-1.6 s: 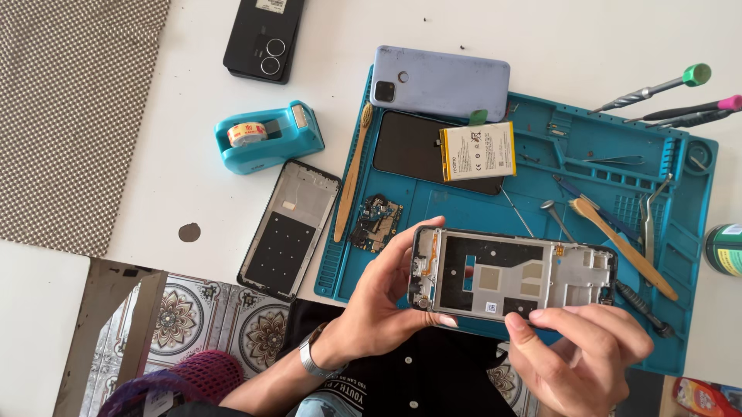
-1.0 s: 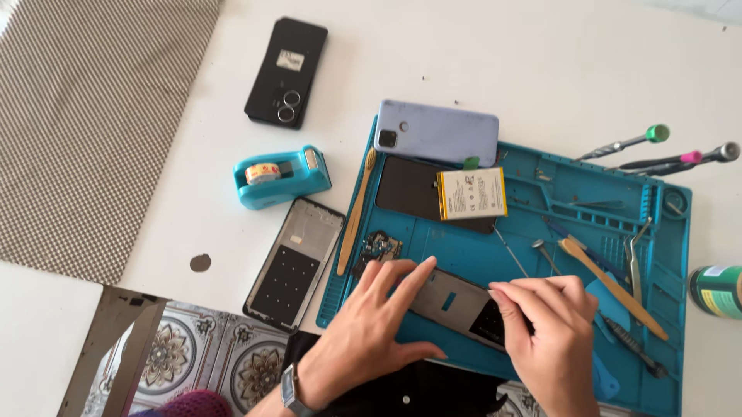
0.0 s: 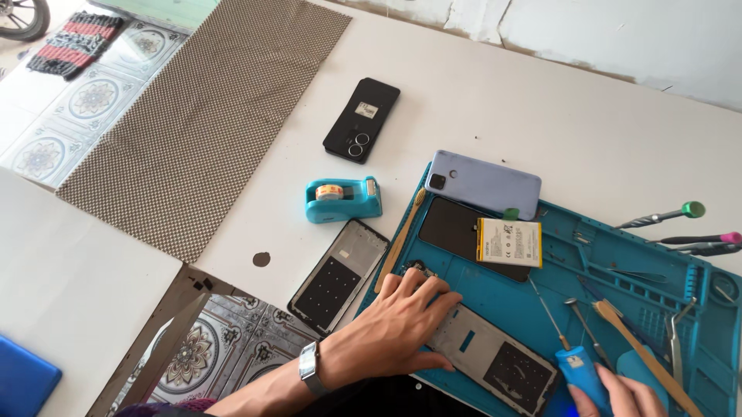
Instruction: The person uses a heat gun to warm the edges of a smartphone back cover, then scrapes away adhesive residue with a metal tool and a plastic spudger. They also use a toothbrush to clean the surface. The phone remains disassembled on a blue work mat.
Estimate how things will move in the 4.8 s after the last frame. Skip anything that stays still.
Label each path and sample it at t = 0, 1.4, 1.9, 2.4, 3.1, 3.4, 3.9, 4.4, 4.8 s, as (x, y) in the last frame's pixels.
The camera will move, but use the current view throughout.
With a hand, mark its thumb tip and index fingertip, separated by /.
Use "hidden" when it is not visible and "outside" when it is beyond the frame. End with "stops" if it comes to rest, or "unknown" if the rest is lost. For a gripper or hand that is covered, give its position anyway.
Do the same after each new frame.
gray phone midframe with slot and scuffed black pad: (487, 353) (503, 346) (502, 342) (510, 339) (498, 304) (491, 304) (515, 325) (515, 333) (529, 332)
blue electric tool with thin metal rod: (582, 378) (631, 376) (621, 376) (638, 364) (607, 363) (613, 355) outside outside outside
left hand: (452, 376)/(454, 297) (494, 392)/(510, 312) (494, 380)/(507, 316) (501, 377)/(506, 296) (510, 358)/(474, 277) (484, 327)/(468, 295) (499, 362)/(486, 293) (482, 367)/(504, 291) (495, 352)/(517, 294)
right hand: (577, 387)/(601, 367) (619, 398)/(619, 374) (604, 404)/(613, 377) (614, 391)/(639, 366) (566, 385)/(606, 360) (569, 375)/(617, 352) outside outside outside

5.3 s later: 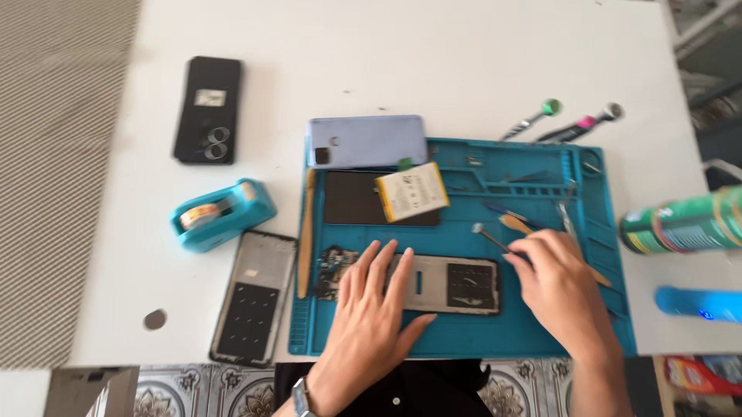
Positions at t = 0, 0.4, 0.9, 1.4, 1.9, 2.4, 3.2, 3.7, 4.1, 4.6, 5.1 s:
gray phone midframe with slot and scuffed black pad: (441, 284) (444, 287) (402, 238) (402, 263) (400, 270) (402, 251) (398, 245) (396, 241) (408, 243) (421, 250) (418, 250)
slim silver screwdriver: (502, 246) (525, 247) (566, 250) (509, 326) (507, 341) (495, 341) (472, 328) (469, 326) (470, 316) (479, 311) (478, 314)
left hand: (428, 318)/(404, 252) (431, 324)/(406, 247) (421, 255)/(407, 209) (439, 273)/(431, 237) (446, 273)/(430, 237) (446, 257)/(438, 228) (436, 256)/(444, 241) (435, 249)/(438, 231) (444, 258)/(450, 241) (459, 269)/(466, 272) (455, 268)/(465, 266)
right hand: (511, 260)/(518, 247) (461, 312)/(484, 251) (542, 260)/(518, 257) (486, 302)/(502, 280) (474, 297)/(479, 283) (465, 286)/(468, 274) (448, 280)/(450, 268) (449, 274)/(449, 265) (450, 270)/(451, 258) (456, 263)/(458, 247) (458, 264)/(458, 252)

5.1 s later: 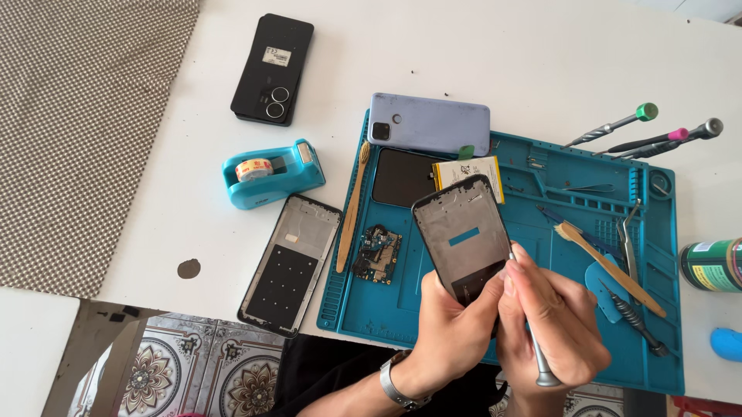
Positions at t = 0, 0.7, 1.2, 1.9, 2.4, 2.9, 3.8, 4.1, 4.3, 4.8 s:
gray phone midframe with slot and scuffed black pad: (467, 249) (466, 260) (481, 274) (462, 305) (470, 324) (470, 315) (463, 298) (460, 295) (465, 299) (471, 303)
slim silver screwdriver: (530, 326) (557, 324) (557, 317) (545, 319) (520, 316) (514, 308) (509, 303) (507, 310) (515, 317) (528, 342)
left hand: (507, 274)/(517, 274) (501, 279)/(511, 259) (468, 281)/(485, 246) (380, 258)/(468, 249) (398, 262)/(459, 257) (406, 260)/(469, 258) (401, 267)/(478, 245) (416, 274)/(475, 248) (424, 275)/(480, 254) (422, 284)/(478, 259)
right hand: (510, 271)/(517, 257) (542, 279)/(544, 259) (543, 279)/(532, 265) (538, 289)/(555, 256) (494, 266)/(494, 247) (485, 258)/(481, 246) (484, 252)/(484, 237) (485, 260)/(486, 243) (487, 275)/(494, 254) (498, 297)/(508, 285)

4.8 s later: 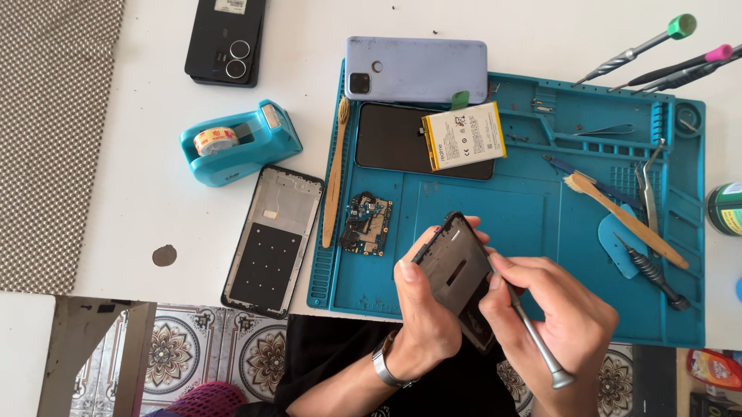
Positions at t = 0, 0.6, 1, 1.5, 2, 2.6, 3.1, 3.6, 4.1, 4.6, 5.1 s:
gray phone midframe with slot and scuffed black pad: (463, 283) (467, 279) (464, 276) (466, 277) (463, 274) (465, 275) (463, 274) (467, 279) (471, 279) (475, 276) (478, 271)
slim silver screwdriver: (526, 322) (540, 340) (537, 335) (521, 305) (525, 315) (519, 300) (519, 297) (515, 291) (516, 293) (547, 351) (554, 346)
left hand: (405, 269)/(472, 231) (405, 268)/(469, 224) (398, 264)/(464, 221) (412, 261)/(471, 227) (407, 268)/(468, 226) (418, 261)/(471, 226) (412, 260)/(472, 225) (422, 251)/(476, 227) (431, 250)/(482, 227) stops
right hand: (494, 274)/(505, 260) (509, 298)/(519, 284) (506, 290)/(512, 275) (492, 256)/(497, 245) (496, 267)/(499, 253) (489, 257)/(491, 240) (487, 250)/(489, 237) (487, 249)/(491, 235) (491, 249)/(494, 233) (519, 308)/(521, 288) (525, 303)/(528, 291)

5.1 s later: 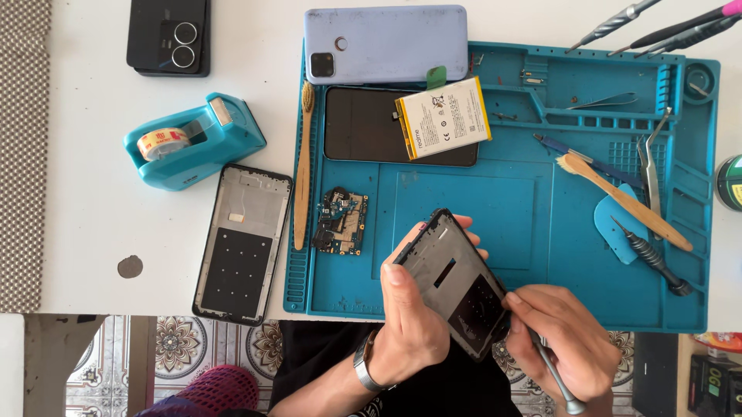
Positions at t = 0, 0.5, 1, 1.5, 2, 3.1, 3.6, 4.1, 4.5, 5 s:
slim silver screwdriver: (543, 353) (540, 355) (539, 356) (535, 350) (535, 347) (517, 327) (512, 323) stops
left hand: (395, 275)/(461, 226) (392, 278)/(460, 225) (392, 276)/(460, 224) (390, 264)/(458, 224) (398, 272)/(463, 226) (400, 267)/(465, 226) (399, 265)/(465, 225) (398, 269)/(462, 225) (395, 263)/(459, 220) (399, 261)/(463, 226)
right hand: (513, 305)/(516, 293) (510, 302)/(514, 294) (510, 304)/(513, 296) (509, 302)/(510, 288) (510, 300)/(511, 288) (498, 280)/(497, 266) (490, 275)/(491, 263) (482, 274)/(486, 259) (485, 271)/(485, 256) (482, 260)/(484, 252)

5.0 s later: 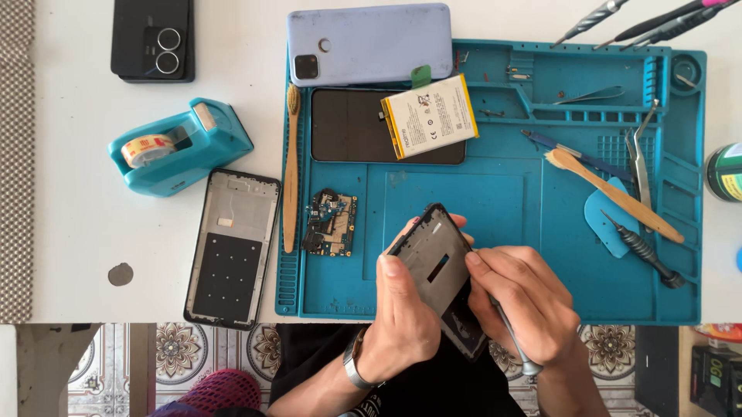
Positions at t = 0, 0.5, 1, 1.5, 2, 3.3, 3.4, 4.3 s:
gray phone midframe with slot and scuffed black pad: (445, 280) (446, 283) (446, 289) (446, 293) (436, 285) (435, 276) (437, 277) (432, 271)
slim silver screwdriver: (502, 316) (507, 323) (515, 349) (550, 382) (528, 349) (541, 347) (551, 344) (535, 349)
left hand: (390, 262)/(455, 223) (390, 263)/(461, 228) (392, 273)/(462, 230) (388, 287)/(452, 229) (368, 296)/(438, 227) (363, 288)/(432, 221) (365, 285)/(432, 223) (356, 259)/(428, 213)
right hand: (475, 258)/(476, 250) (481, 270)/(480, 260) (489, 299)/(491, 285) (523, 322)/(527, 313) (502, 303)/(502, 287) (508, 307)/(509, 291) (511, 304)/(509, 292) (497, 296)/(492, 288)

